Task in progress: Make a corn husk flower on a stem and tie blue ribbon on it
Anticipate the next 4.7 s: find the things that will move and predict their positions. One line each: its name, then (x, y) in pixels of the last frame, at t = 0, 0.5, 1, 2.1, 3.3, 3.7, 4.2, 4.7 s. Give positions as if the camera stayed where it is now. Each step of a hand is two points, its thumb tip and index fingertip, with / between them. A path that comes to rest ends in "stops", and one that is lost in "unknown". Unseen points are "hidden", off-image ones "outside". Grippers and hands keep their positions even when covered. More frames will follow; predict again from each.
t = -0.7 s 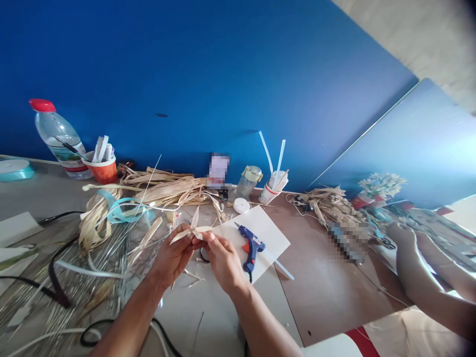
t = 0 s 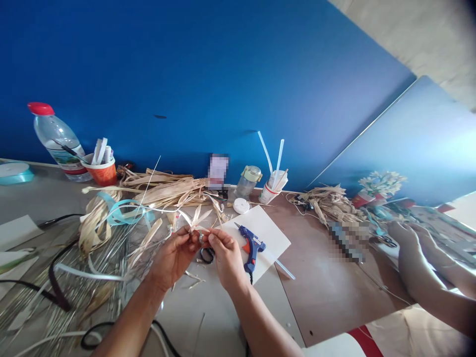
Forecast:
corn husk flower: (193, 228) (193, 234) (197, 241) (196, 239) (203, 248) stops
left hand: (192, 235)/(191, 234) (194, 232)/(192, 232) (198, 236)/(200, 228) (196, 241)/(195, 236) (201, 250)/(202, 249) (203, 250)/(202, 252) (202, 248)/(202, 250) (201, 247)/(203, 247)
right hand: (208, 234)/(202, 232) (204, 238)/(198, 235) (205, 239)/(198, 242) (221, 228)/(219, 238) (215, 240)/(208, 247) (216, 244)/(209, 251) (213, 241)/(211, 252) (214, 235)/(207, 253)

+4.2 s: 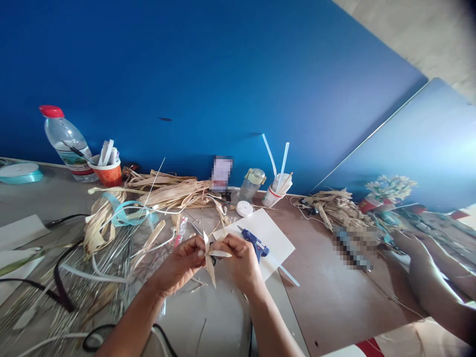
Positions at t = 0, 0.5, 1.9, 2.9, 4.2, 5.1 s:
corn husk flower: (207, 253) (205, 252) (203, 243) (204, 244) (203, 248) (204, 253)
right hand: (217, 245)/(214, 256) (218, 239)/(210, 257) (205, 249)/(205, 249) (202, 249)/(203, 252) (211, 253)/(206, 234) (217, 240)/(210, 252)

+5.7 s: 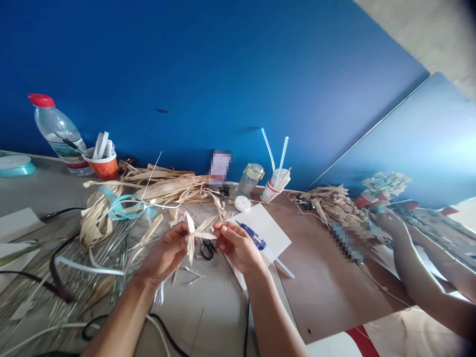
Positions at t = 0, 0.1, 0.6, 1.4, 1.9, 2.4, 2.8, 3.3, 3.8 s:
corn husk flower: (192, 234) (188, 230) (191, 230) (200, 239) (201, 242) (208, 242) (207, 240) (205, 243) (205, 252)
narrow corn husk strip: hidden hidden hidden (205, 222) (200, 227) (202, 227) (202, 226) (200, 233) (214, 240)
left hand: (193, 236)/(192, 233) (190, 234)/(189, 229) (190, 233)/(188, 229) (200, 241)/(199, 242) (202, 242)/(199, 242) (206, 245)/(206, 247) (206, 244)/(208, 249) (204, 244)/(206, 251) (205, 252)/(202, 260)
right hand: (222, 227)/(215, 229) (221, 227)/(218, 227) (226, 234)/(223, 232) (215, 232)/(210, 248) (213, 238)/(208, 253) (218, 241)/(211, 248) (219, 241)/(210, 244) (212, 239)/(216, 256) (216, 235)/(225, 260)

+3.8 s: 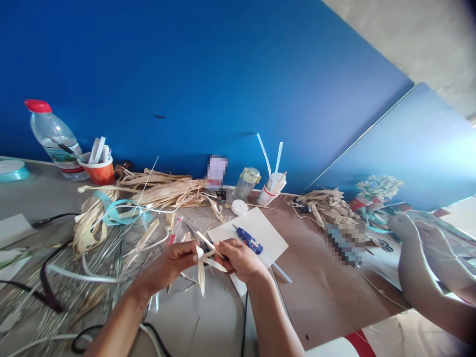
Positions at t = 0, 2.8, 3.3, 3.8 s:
corn husk flower: (201, 258) (176, 224) (178, 231) (180, 233)
narrow corn husk strip: (210, 245) (211, 221) stops
left hand: (201, 257)/(198, 265) (184, 231)/(182, 232) (193, 238)/(189, 234) (196, 237)/(195, 237)
right hand: (213, 240)/(221, 265) (195, 244)/(192, 246) (198, 239)/(201, 241) (198, 238)/(201, 242)

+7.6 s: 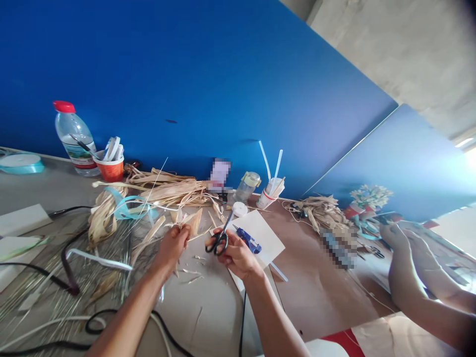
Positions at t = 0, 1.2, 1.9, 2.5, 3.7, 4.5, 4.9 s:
corn husk flower: (179, 223) (185, 232) (186, 233) (187, 234) (185, 235) (172, 227) (166, 226)
black-handled scissors: (221, 236) (217, 231) (228, 223) (227, 222) (225, 223) (219, 227) (201, 243)
wide corn husk piece: (193, 223) (203, 245) (215, 226) (209, 233) (208, 234) (189, 224) (183, 220)
left hand: (192, 226)/(188, 237) (206, 237)/(200, 246) unknown
right hand: (217, 246)/(214, 232) (206, 242)/(207, 230) (218, 226)/(222, 219) (220, 229)/(223, 217) (214, 231)/(218, 221) (206, 236)/(210, 227) (192, 254)/(193, 243)

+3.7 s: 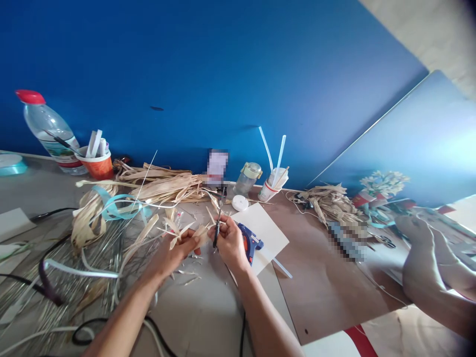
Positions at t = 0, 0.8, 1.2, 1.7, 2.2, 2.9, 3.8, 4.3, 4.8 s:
corn husk flower: (178, 236) (163, 228) (155, 228) stops
black-handled scissors: (218, 225) (212, 231) (193, 249) (188, 252) (190, 248) (190, 248) (188, 254) stops
wide corn husk piece: (203, 233) (182, 224) (174, 220) stops
left hand: (202, 237)/(201, 242) (188, 223)/(186, 232) (182, 219)/(180, 227) (184, 221)/(180, 227) (187, 220)/(185, 228) (186, 222)/(185, 228) (172, 217)/(171, 234) (166, 216)/(171, 235) (167, 218)/(168, 240)
right hand: (210, 231)/(215, 219) (200, 237)/(205, 226) (186, 256)/(188, 244) (185, 258)/(186, 245) (185, 254)/(186, 244) (187, 254)/(187, 243) (184, 263)/(183, 250) (183, 266)/(179, 256) (184, 266)/(180, 258)

